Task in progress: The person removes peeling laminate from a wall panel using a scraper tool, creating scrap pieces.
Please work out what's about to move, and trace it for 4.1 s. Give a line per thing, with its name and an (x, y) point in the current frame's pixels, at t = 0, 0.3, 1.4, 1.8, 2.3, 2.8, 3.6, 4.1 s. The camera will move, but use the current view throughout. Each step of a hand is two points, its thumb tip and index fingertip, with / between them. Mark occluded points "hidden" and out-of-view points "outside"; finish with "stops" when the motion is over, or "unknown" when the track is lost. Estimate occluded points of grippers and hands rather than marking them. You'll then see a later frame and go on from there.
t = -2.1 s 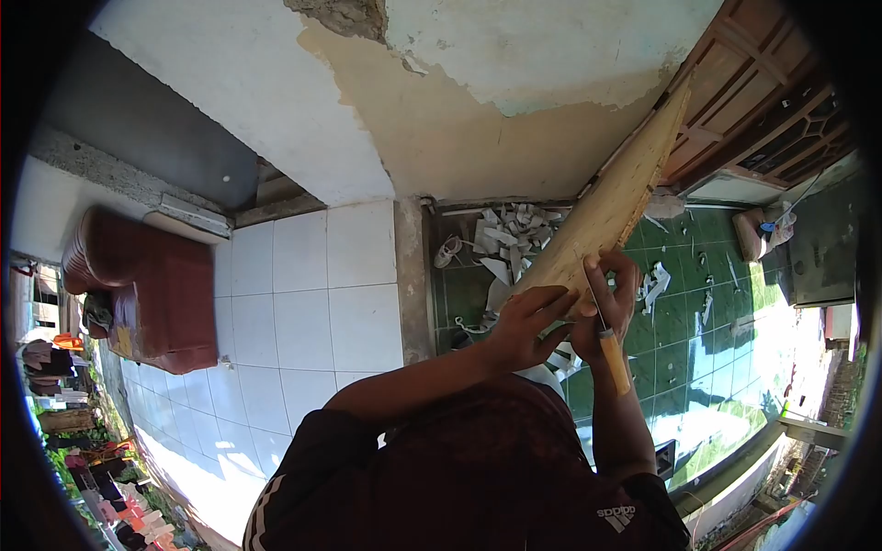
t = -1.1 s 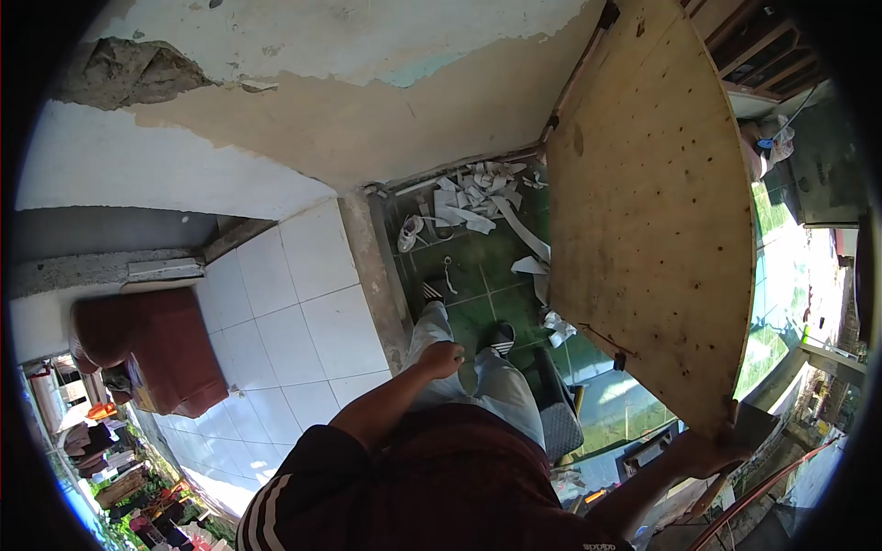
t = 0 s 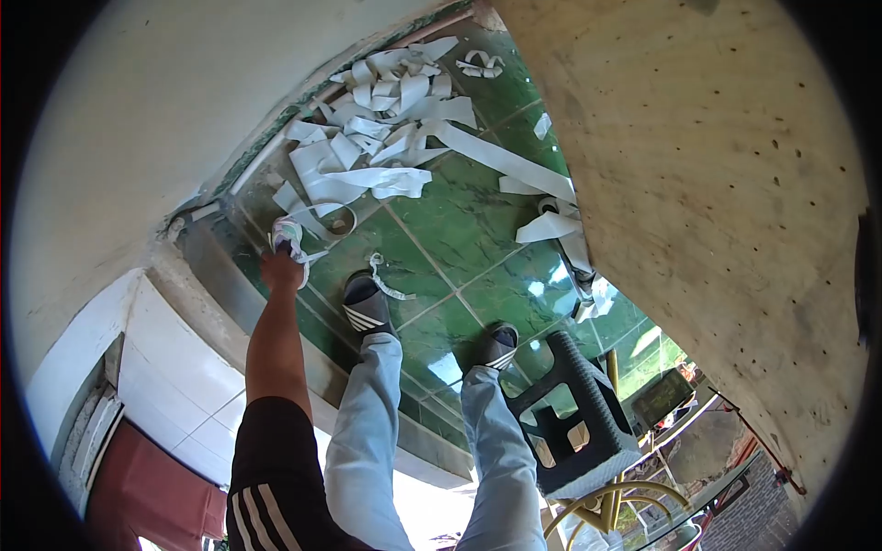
plywood panel with pale laminate: (717, 207) (722, 208) (719, 256) (715, 225) (727, 235) (728, 241) (760, 207) hidden
small white sneaker: (287, 242) (401, 243) (586, 271) (586, 271) (575, 284) (667, 301) hidden hidden
curled white laminate scrap: (550, 227) (550, 227) (576, 243) (579, 283) (591, 296) (591, 296) hidden hidden
left hand: (298, 262)/(284, 244) (412, 269)/(397, 259) (575, 285)/(571, 280) (549, 330)/(562, 310) (571, 299)/(547, 271) (619, 308)/(602, 292) (578, 327)/(566, 316) (435, 448)/(419, 430)

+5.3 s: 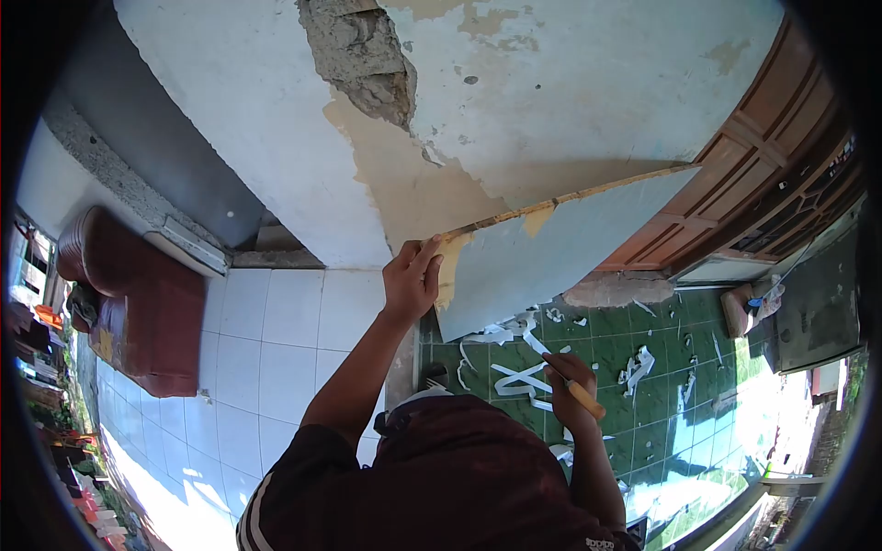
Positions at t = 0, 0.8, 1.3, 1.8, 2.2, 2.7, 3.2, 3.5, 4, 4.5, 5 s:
plywood panel with pale laminate: (537, 251) (565, 265) (576, 279) (553, 256) (570, 272) (577, 282) (574, 276) (569, 280) (570, 277) (573, 275) (580, 277)
scraper with wooden handle: (571, 384) (697, 274) (691, 284) (633, 281) (599, 230) (589, 235) (575, 244) (585, 240) (584, 244) (584, 243) (616, 231)
left hand: (438, 257)/(438, 235) (495, 343)/(494, 334) (516, 377)/(520, 369) (447, 268)/(444, 261) (458, 271)/(466, 246) (487, 266)/(475, 246) (484, 266)/(477, 245) (490, 259)/(499, 248) (495, 254)/(499, 249) (495, 253)/(497, 247) (529, 252)/(535, 246)
right hand: (547, 369)/(546, 357) (670, 246)/(669, 234) (672, 261)/(664, 244) (593, 274)/(596, 262) (563, 233)/(560, 225) (555, 237)/(553, 232) (549, 243)/(547, 239) (549, 242)/(547, 236) (551, 241)/(547, 236) (552, 242)/(549, 238) (576, 234)/(572, 223)

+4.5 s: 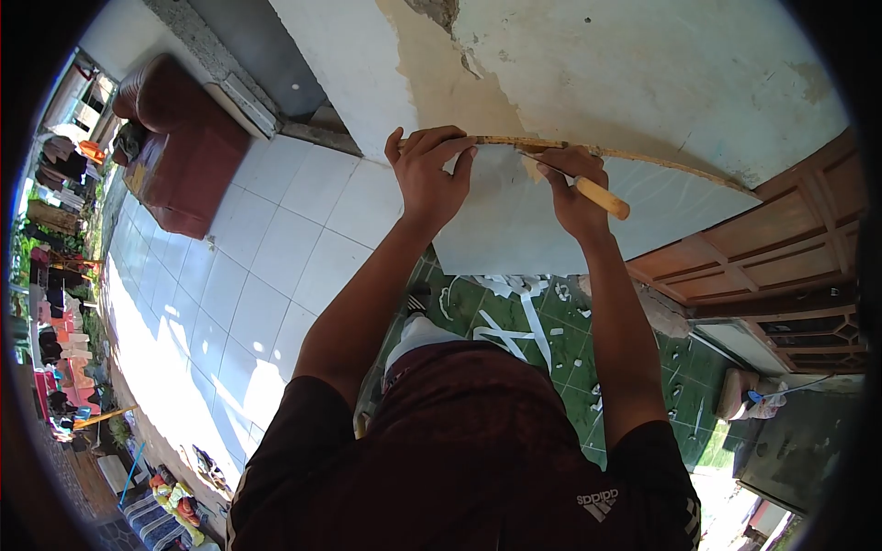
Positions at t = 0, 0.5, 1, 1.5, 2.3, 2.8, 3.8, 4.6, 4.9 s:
plywood panel with pale laminate: (551, 211) (559, 217) (576, 212) (577, 212) (566, 209) (567, 210) (558, 223) (574, 226) (568, 226)
scraper with wooden handle: (577, 182) (620, 184) (620, 287) (572, 312) (580, 213) (577, 207) (579, 202) (563, 190) (578, 192)
left hand: (470, 151)/(472, 144) (510, 166)/(517, 159) (506, 165)/(516, 166) (482, 201)/(479, 205) (463, 200)/(449, 178) (456, 180)/(456, 159) (474, 178)/(465, 183) (472, 178)/(460, 185) (470, 177)/(460, 178)
right hand: (542, 167)/(537, 159) (569, 166)/(571, 155) (589, 269)/(591, 263) (544, 302)/(544, 297) (540, 190)/(543, 179) (536, 187)/(538, 175) (534, 179)/(536, 170) (535, 176)/(531, 168) (539, 173)/(539, 166)

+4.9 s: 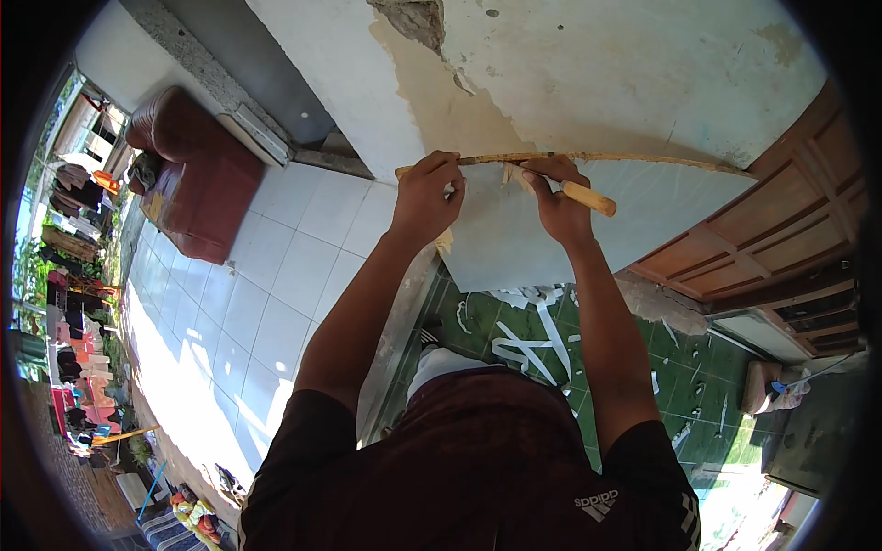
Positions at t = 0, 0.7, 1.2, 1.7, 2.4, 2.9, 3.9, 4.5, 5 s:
plywood panel with pale laminate: (558, 220) (559, 224) (563, 222) (571, 224) (562, 216) (545, 217) (597, 279) (596, 375) (594, 353)
scraper with wooden handle: (564, 187) (563, 191) (555, 193) (616, 161) (611, 152) (539, 185) (496, 392) (460, 438) (461, 423)
left hand: (464, 185)/(455, 185) (464, 188)/(460, 188) (475, 182)/(477, 170) (490, 175)/(503, 172) (468, 187)/(475, 165) (448, 175)/(442, 155) (465, 326)/(489, 295) (495, 401)/(530, 362) (484, 375)/(517, 337)
right hand: (526, 175)/(525, 168) (526, 180)/(524, 174) (523, 193)/(523, 181) (572, 157)/(571, 152) (568, 149)/(571, 147) (500, 176)/(501, 170) (498, 359)/(513, 349) (475, 412)/(504, 417) (470, 400)/(497, 398)

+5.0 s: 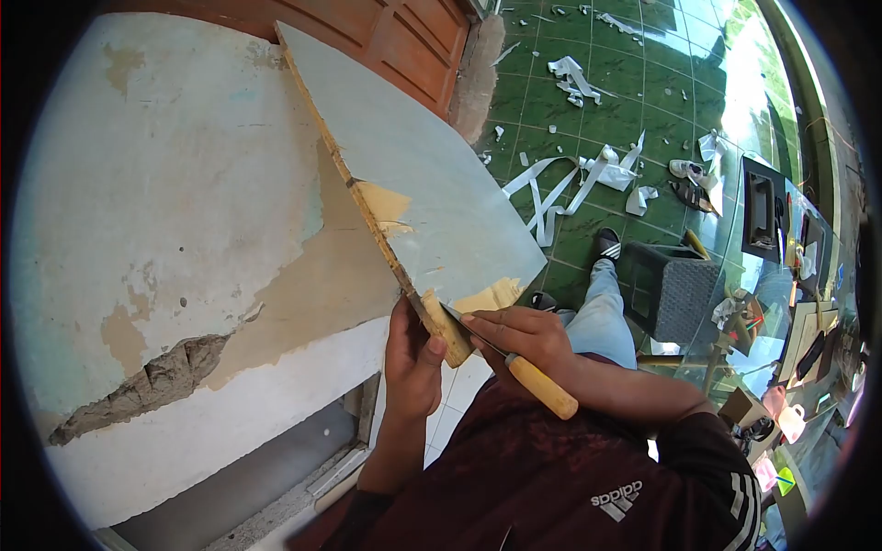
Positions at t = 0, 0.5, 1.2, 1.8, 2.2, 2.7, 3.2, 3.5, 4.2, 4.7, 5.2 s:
plywood panel with pale laminate: (420, 193) (415, 203) (416, 202) (417, 202) (421, 205) (425, 205) (415, 206) (372, 244) (302, 271) (290, 289) (299, 274)
scraper with wooden handle: (509, 358) (498, 363) (492, 358) (500, 364) (497, 350) (502, 351) (492, 351) (514, 312) (317, 333) (312, 307) (322, 210)
right hand: (484, 344)/(468, 318) (479, 358)/(457, 322) (469, 346)/(452, 316) (475, 349)/(463, 327) (473, 339)/(464, 319) (479, 337)/(467, 315) (467, 338)/(458, 322) (487, 305)/(474, 294) (317, 345)/(309, 335) (295, 318)/(292, 314) (318, 237)/(310, 233)

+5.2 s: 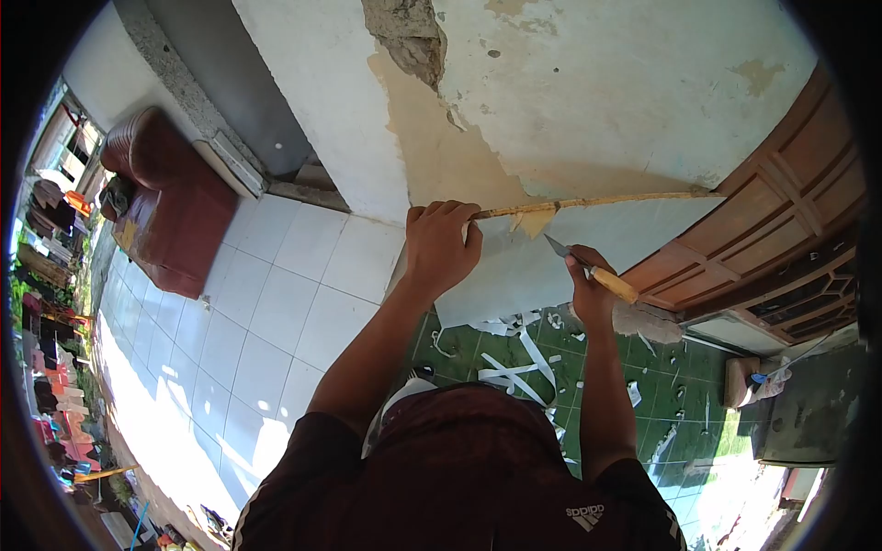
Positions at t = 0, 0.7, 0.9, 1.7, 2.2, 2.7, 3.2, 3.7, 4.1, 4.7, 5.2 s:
plywood panel with pale laminate: (551, 255) (553, 272) (556, 274) (554, 272) (554, 269) (548, 272) (550, 271) (557, 272) (564, 269) (571, 264) (567, 261)
scraper with wooden handle: (591, 270) (571, 231) (571, 231) (562, 222) (566, 215) (566, 212) (561, 219) (549, 241) (601, 190) (598, 161) (599, 161)
left hand: (471, 225)/(473, 211) (503, 244)/(471, 229) (512, 238)/(474, 229) (511, 232)/(474, 217) (503, 241)/(473, 218) (505, 226)/(472, 220) (509, 224)/(474, 216) (503, 225)/(471, 215) (501, 230)/(501, 214) (490, 227)/(505, 222) (500, 278)/(506, 272)
right hand: (568, 259)/(570, 250) (546, 228)/(548, 225) (544, 225)/(546, 221) (539, 221)/(537, 218) (540, 220)/(540, 215) (535, 218)/(538, 207) (530, 218)/(532, 212) (531, 232)/(528, 226) (565, 198)/(563, 192) (572, 175)/(573, 182) (572, 176)/(572, 183)

